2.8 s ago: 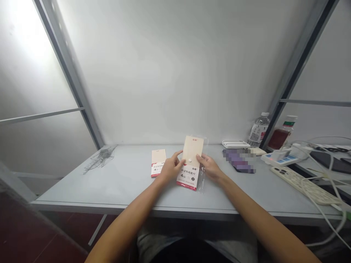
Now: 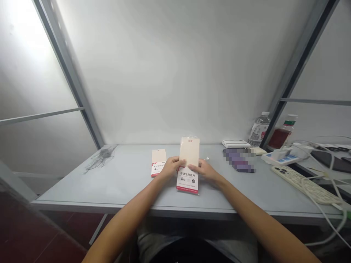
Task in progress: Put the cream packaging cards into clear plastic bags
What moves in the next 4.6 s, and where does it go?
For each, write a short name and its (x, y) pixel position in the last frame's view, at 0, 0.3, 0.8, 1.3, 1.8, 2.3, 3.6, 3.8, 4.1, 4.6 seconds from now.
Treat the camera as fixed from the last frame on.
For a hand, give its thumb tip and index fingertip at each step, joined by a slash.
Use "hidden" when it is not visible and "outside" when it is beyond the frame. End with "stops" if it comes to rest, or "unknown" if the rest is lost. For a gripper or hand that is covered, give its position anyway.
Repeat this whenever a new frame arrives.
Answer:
cream packaging card with red edge: (159, 161) (159, 161) (159, 161) (160, 163) (160, 162) (160, 161) (183, 169) (179, 165) (180, 166) (185, 171)
clear plastic bag with snap: hidden hidden hidden (211, 162) (212, 163) (213, 160) (204, 160) (207, 160) (210, 161) (202, 156)
left hand: (185, 160)/(183, 166) (183, 157)/(181, 163) (167, 154)/(159, 153) (164, 165)/(154, 163) (163, 164)/(152, 163) (162, 160)/(154, 160) (181, 162)/(182, 154) (177, 158)/(178, 151) (178, 159)/(178, 151) (184, 164)/(186, 155)
right hand: (190, 166)/(185, 165) (189, 167)/(186, 166) (200, 157)/(201, 155) (205, 164)/(217, 163) (206, 166)/(218, 165) (212, 156)/(214, 157) (210, 150)/(208, 144) unknown

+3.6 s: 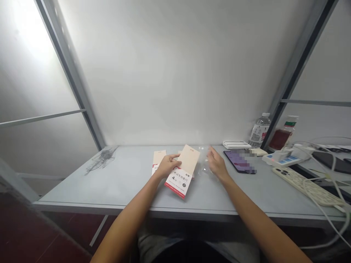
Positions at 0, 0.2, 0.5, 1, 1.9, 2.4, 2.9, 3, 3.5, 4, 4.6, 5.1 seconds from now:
cream packaging card with red edge: (183, 170) (179, 166) (180, 167) (185, 172) (182, 161) (177, 155) (177, 155) (178, 156) (179, 156) (182, 159) stops
clear plastic bag with snap: (205, 161) (207, 161) (210, 162) (202, 157) (199, 153) (195, 152) (195, 155) (195, 156) (194, 157) (193, 161) (192, 161) (190, 160)
left hand: (182, 163)/(182, 155) (178, 159)/(178, 152) (178, 160)/(178, 152) (184, 165)/(186, 156) (177, 156)/(177, 150) (172, 151)/(171, 146) (173, 151)/(172, 146) (172, 151)/(172, 146) (173, 151)/(172, 146) (178, 155)/(177, 148) (175, 153)/(175, 156) (175, 154)/(174, 157)

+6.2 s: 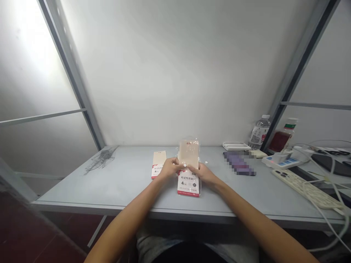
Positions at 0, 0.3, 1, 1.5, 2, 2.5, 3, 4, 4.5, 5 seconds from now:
cream packaging card with red edge: (159, 164) (159, 164) (159, 164) (159, 164) (159, 164) (159, 164) (159, 164) (171, 157) (188, 169) (184, 166)
clear plastic bag with snap: (210, 162) (210, 162) (210, 162) (210, 162) (210, 162) (210, 162) (210, 158) (210, 153) (200, 158) (200, 158)
left hand: (186, 166)/(178, 167) (184, 161)/(177, 164) (183, 160)/(178, 165) (180, 155)/(181, 159) (185, 160)/(182, 168) (182, 158)/(180, 164) (174, 161)/(167, 159) (170, 156)/(169, 155) (184, 166)/(185, 166) (179, 165)/(182, 162)
right hand: (188, 166)/(184, 167) (188, 166)/(184, 167) (192, 163)/(188, 165) (190, 166)/(187, 167) (189, 169)/(185, 168) (187, 170)/(184, 170) (191, 165)/(192, 164) (211, 153)/(213, 156) (204, 155)/(209, 160) (202, 158)/(205, 161)

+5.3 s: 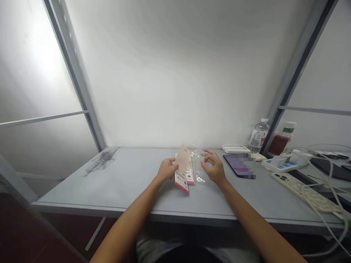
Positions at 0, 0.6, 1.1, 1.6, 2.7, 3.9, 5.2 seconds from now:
cream packaging card with red edge: (182, 168) (184, 168) (183, 166) (181, 161) (184, 160) (183, 163) (182, 163)
clear plastic bag with snap: (200, 161) (201, 162) (202, 160) (199, 163) (201, 160) (201, 163) (190, 164)
left hand: (178, 167)/(181, 163) (181, 167)/(185, 162) (181, 162)/(183, 159) (177, 158)/(178, 156) (181, 158)/(182, 156) (183, 162)/(172, 149) (178, 158)/(176, 150)
right hand: (202, 162)/(205, 164) (203, 161)/(208, 164) (203, 162)/(208, 165) (200, 164)/(200, 164) (206, 158)/(202, 149) (205, 160)/(199, 149) (187, 168)/(186, 176)

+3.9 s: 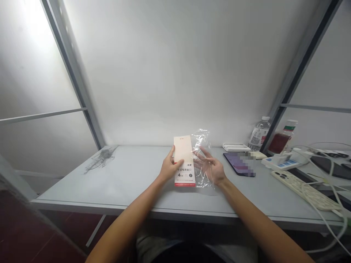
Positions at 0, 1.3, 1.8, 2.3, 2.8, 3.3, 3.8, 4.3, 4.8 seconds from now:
cream packaging card with red edge: (184, 161) (183, 161) (192, 157) (193, 159) (194, 161) (194, 161) (191, 167) (189, 168) (186, 165)
clear plastic bag with snap: (202, 161) (191, 162) (196, 160) (195, 159) (194, 161) (192, 161) (190, 165) (189, 166) (186, 165)
left hand: (184, 160)/(172, 147) (178, 156)/(177, 148) (184, 159)/(188, 156) (186, 164)/(188, 162) (186, 162)/(189, 159) (177, 152)/(175, 146) (184, 161)/(186, 169) (187, 162)/(184, 171) (182, 157)/(179, 167)
right hand: (206, 158)/(200, 147) (188, 166)/(186, 174) (195, 161)/(190, 163) (197, 159)/(190, 162) (193, 165)/(188, 166) (192, 165)/(187, 165) (190, 172)/(186, 173) (188, 174)/(186, 176) (189, 171)/(186, 174)

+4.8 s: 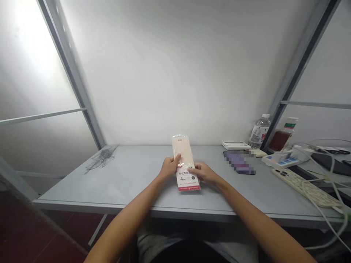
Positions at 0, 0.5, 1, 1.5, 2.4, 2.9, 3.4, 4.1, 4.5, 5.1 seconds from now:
cream packaging card with red edge: (185, 164) (185, 165) (186, 166) (186, 166) (191, 166) (190, 170) stops
clear plastic bag with snap: (185, 164) (185, 165) (186, 166) (186, 166) (191, 166) (190, 170) stops
left hand: (182, 155)/(179, 165) (181, 164)/(176, 157) (169, 152)/(170, 156) (183, 170)/(175, 173) (188, 169)/(185, 161) (184, 172)/(186, 169) (182, 174)/(183, 174) (182, 174)/(183, 174) (183, 172)/(185, 171) (185, 167)/(183, 170)
right hand: (188, 169)/(186, 173) (189, 167)/(188, 164) (199, 157)/(198, 164) (196, 160)/(198, 168) (191, 164)/(190, 165) (191, 168)/(191, 171) (193, 171)/(194, 175) (194, 173)/(194, 178) (191, 169)/(190, 173) (189, 172)/(187, 174)

